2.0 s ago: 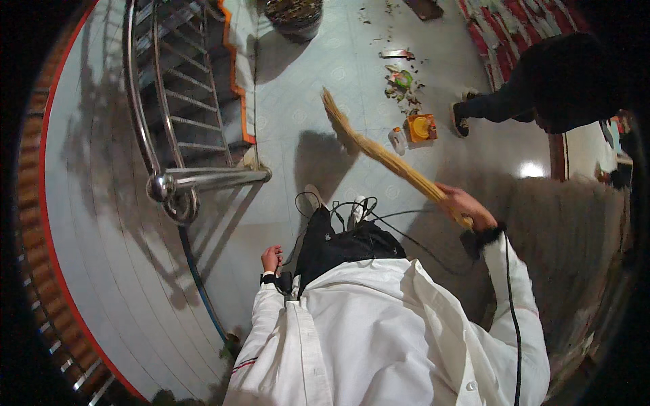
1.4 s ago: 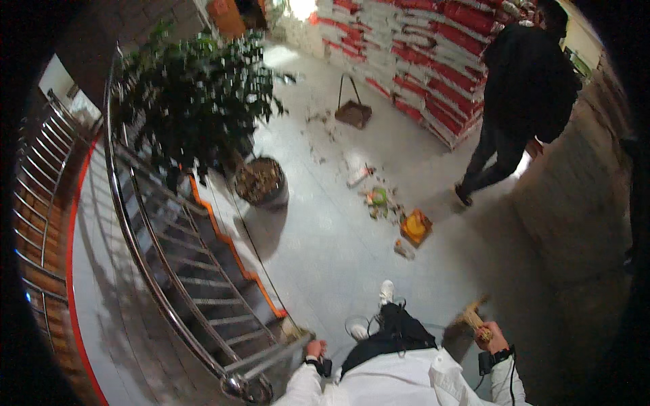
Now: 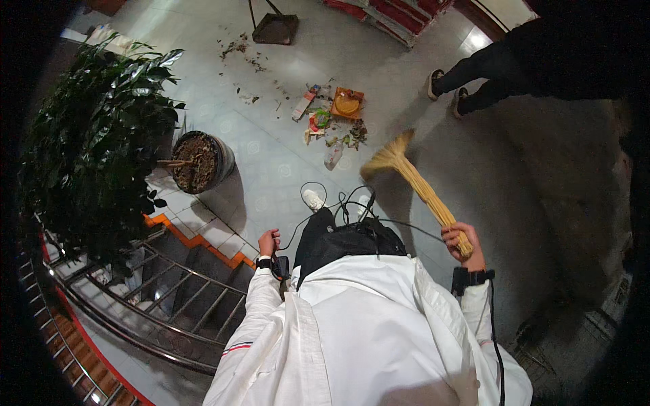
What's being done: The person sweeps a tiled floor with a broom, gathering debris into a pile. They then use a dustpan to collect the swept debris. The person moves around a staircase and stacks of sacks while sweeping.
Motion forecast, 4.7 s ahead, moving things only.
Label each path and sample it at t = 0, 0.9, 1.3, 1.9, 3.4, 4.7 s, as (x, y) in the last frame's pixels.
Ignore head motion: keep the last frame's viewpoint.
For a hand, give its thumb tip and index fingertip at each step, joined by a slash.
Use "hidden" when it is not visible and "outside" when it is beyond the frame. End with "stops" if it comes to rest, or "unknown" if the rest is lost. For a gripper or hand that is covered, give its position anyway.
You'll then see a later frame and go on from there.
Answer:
straw broom: (414, 181) (358, 154) (442, 159) (470, 130) outside outside
left hand: (271, 232)/(277, 230) (269, 238)/(276, 237) (286, 221)/(292, 220) (325, 181)/(331, 181) (380, 116)/(379, 114) outside
right hand: (453, 225)/(450, 226) (390, 181)/(388, 186) (476, 202)/(474, 202) (476, 141)/(477, 144) outside outside

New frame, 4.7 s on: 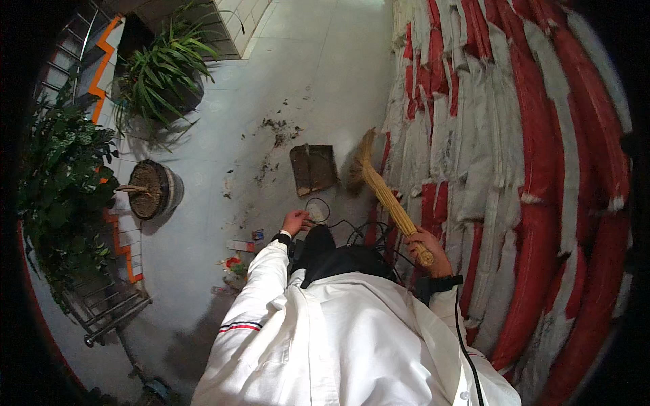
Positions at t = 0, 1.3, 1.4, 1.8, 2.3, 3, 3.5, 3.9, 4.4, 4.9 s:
straw broom: (384, 195) (356, 59) (355, 59) (348, 56) (283, 119) (249, 138) (340, 38) (372, 26) outside outside
long-handled metal dustpan: (314, 168) (310, 169) (309, 170) (306, 179) (307, 232) (321, 251) (286, 223) (258, 159) (262, 110) (263, 91)
left hand: (304, 213)/(309, 214) (309, 170)/(311, 164) (307, 170)/(309, 162) (310, 204)/(316, 192) (321, 260)/(322, 251) (322, 275)/(324, 266) (267, 226)/(273, 219) (242, 169)/(249, 165) (235, 107)/(241, 104) (240, 77)/(250, 75)
right hand: (410, 237)/(408, 226) (380, 48)/(382, 50) (382, 47)/(383, 49) (365, 44)/(365, 46) (319, 128)/(314, 131) (302, 90)/(301, 96) (361, 45)/(361, 47) (392, 34)/(391, 36) outside outside

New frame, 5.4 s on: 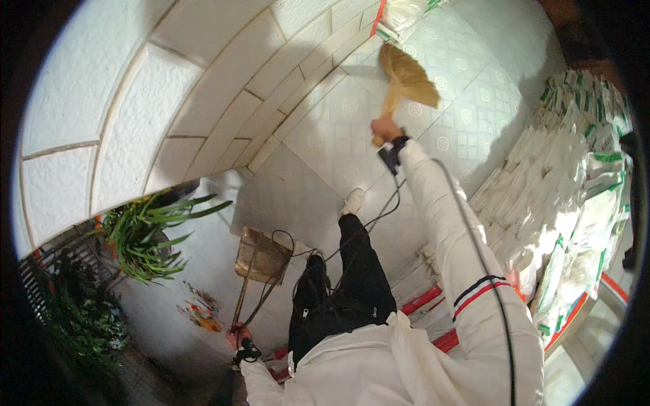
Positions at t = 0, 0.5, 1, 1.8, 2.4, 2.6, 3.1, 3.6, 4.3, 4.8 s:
straw broom: (395, 93) (333, 186) (451, 137) (519, 69) (528, 23) (513, 10) (481, 21) (464, 39) (408, 85) (251, 213)
long-handled metal dustpan: (263, 256) (290, 259) (285, 257) (352, 187) (393, 115) (408, 115) (471, 156) (487, 173) (433, 227) (414, 257)
left hand: (226, 326)/(233, 327) (258, 307)/(261, 303) (268, 301)/(273, 297) (305, 245)/(311, 242) (380, 193)/(387, 192) (426, 199)/(434, 195) (499, 229)/(499, 225) (508, 232)/(511, 228) (483, 261)/(483, 258) (457, 293)/(458, 290)
right hand: (374, 126)/(380, 125) (371, 216)/(363, 199) (478, 178)/(473, 171) (534, 92)/(534, 96) (546, 34)/(545, 36) (525, 21)/(523, 19) (495, 48)/(497, 50) (486, 30)/(486, 32) (374, 67)/(378, 65) (257, 174)/(262, 175)

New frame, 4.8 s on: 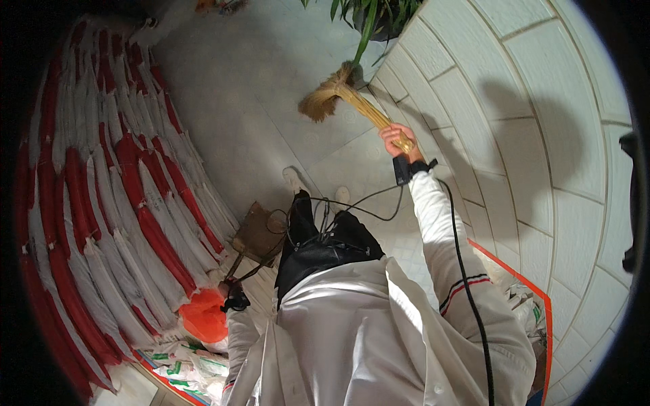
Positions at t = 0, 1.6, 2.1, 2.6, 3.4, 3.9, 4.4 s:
straw broom: (361, 105) outside outside outside outside outside outside
long-handled metal dustpan: (259, 233) (188, 109) (188, 87) (168, 62) (165, 44) (160, 23) (162, 25)
left hand: (222, 276)/(226, 277) (147, 154)/(152, 149) (158, 121)/(157, 116) (139, 93)/(142, 93) (124, 70)/(129, 68) (138, 45)/(138, 43) (126, 46)/(128, 44)
right hand: (394, 123)/(391, 126) outside outside outside outside outside outside

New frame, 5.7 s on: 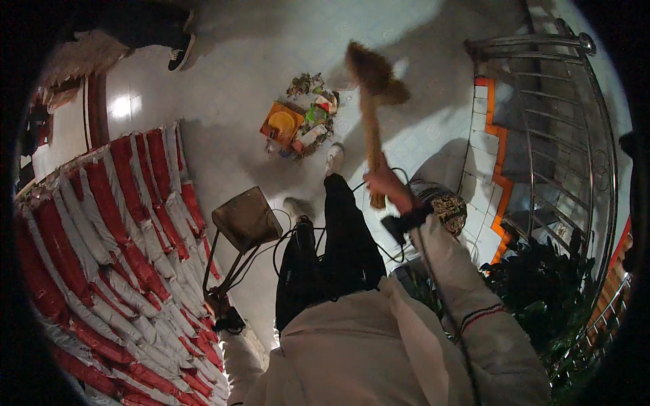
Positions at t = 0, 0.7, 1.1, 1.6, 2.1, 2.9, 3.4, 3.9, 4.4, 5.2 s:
straw broom: (371, 117) (288, 153) (271, 126) (279, 172) (298, 161) (299, 137) (265, 178) (259, 206) (284, 173) (274, 196)
long-handled metal dustpan: (247, 219) (250, 215) (248, 235) (258, 252) (250, 230) (239, 191) (234, 185) (233, 191) (234, 190) (231, 195)
orange square box: (281, 123) (281, 123) (281, 123) (281, 123) (281, 123) (281, 123) (250, 152) (248, 155) (245, 157) (235, 168)
green snack wrapper: (316, 115) (316, 115) (316, 115) (316, 115) (316, 115) (316, 115) (310, 136) (305, 158) (298, 178) (298, 178)
left hand: (204, 288)/(212, 290) (231, 286)/(239, 286) (240, 298)/(249, 296) (241, 295)/(253, 294) (233, 278)/(245, 278) (225, 209)/(238, 214) (236, 190)/(233, 186) (224, 196)/(232, 202) (228, 199)/(232, 206) (225, 196)/(232, 201)
right hand: (365, 176)/(371, 154) (336, 213)/(327, 175) (291, 164)/(291, 138) (341, 219)/(332, 184) (330, 205)/(325, 180) (352, 206)/(350, 172) (312, 250)/(313, 216) (334, 280)/(341, 259) (361, 275)/(364, 267) (331, 266)/(334, 261)

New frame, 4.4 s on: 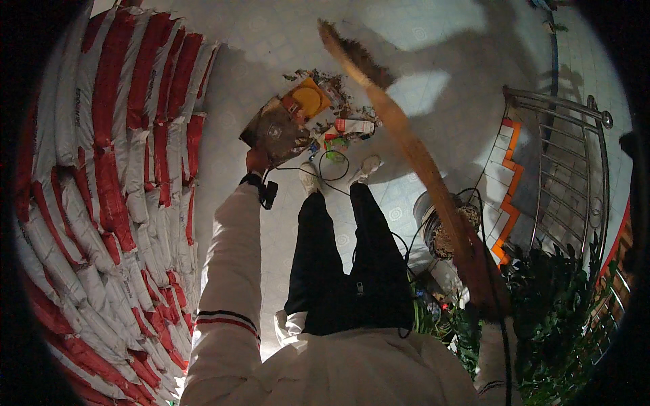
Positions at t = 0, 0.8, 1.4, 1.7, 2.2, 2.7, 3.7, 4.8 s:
straw broom: (396, 124) (369, 145) (358, 166) (401, 124) (355, 159) (397, 156) (349, 168) (248, 185)
long-handled metal dustpan: (275, 133) (274, 136) (273, 139) (272, 140) (266, 140) (265, 140) (266, 153) (242, 237)
orange square box: (307, 99) (300, 103) (300, 102) (300, 102) (277, 118) (269, 128) (275, 145) (250, 215)
left hand: (264, 141)/(262, 152) (265, 134)/(270, 144) (255, 146)/(261, 155) (250, 147)/(254, 157) (265, 135)/(262, 137) (240, 163)/(245, 174) (254, 167)/(252, 172) (250, 285)/(257, 283)
right hand: (466, 254)/(460, 248) (430, 242)/(422, 239) (465, 274)/(451, 265) (446, 213)/(443, 207) (425, 245)/(423, 237) (478, 258)/(475, 241) (443, 262)/(436, 253) (306, 212)/(291, 191)

